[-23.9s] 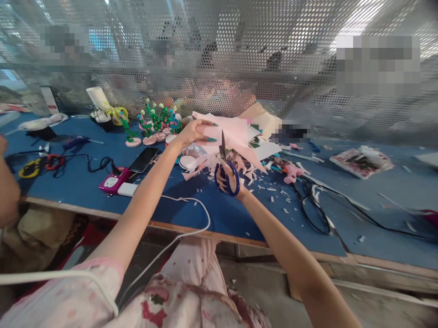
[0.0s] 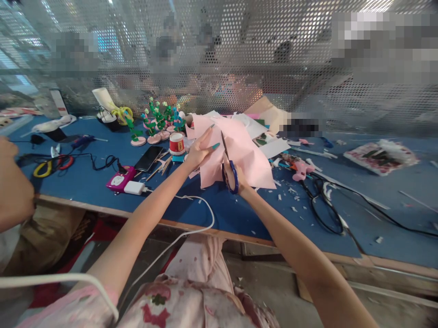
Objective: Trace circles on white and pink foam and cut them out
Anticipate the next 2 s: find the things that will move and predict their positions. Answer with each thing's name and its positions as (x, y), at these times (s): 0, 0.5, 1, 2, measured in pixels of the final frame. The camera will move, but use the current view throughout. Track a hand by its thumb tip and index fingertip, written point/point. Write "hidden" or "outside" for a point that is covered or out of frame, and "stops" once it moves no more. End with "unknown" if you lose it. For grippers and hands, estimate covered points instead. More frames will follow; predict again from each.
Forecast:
left hand: (217, 146)/(212, 122) (219, 147)/(214, 125) (219, 148)/(216, 128) (223, 149)/(220, 129)
right hand: (224, 158)/(225, 175) (223, 157)/(226, 174) (224, 154)/(226, 173) (229, 150)/(228, 171)

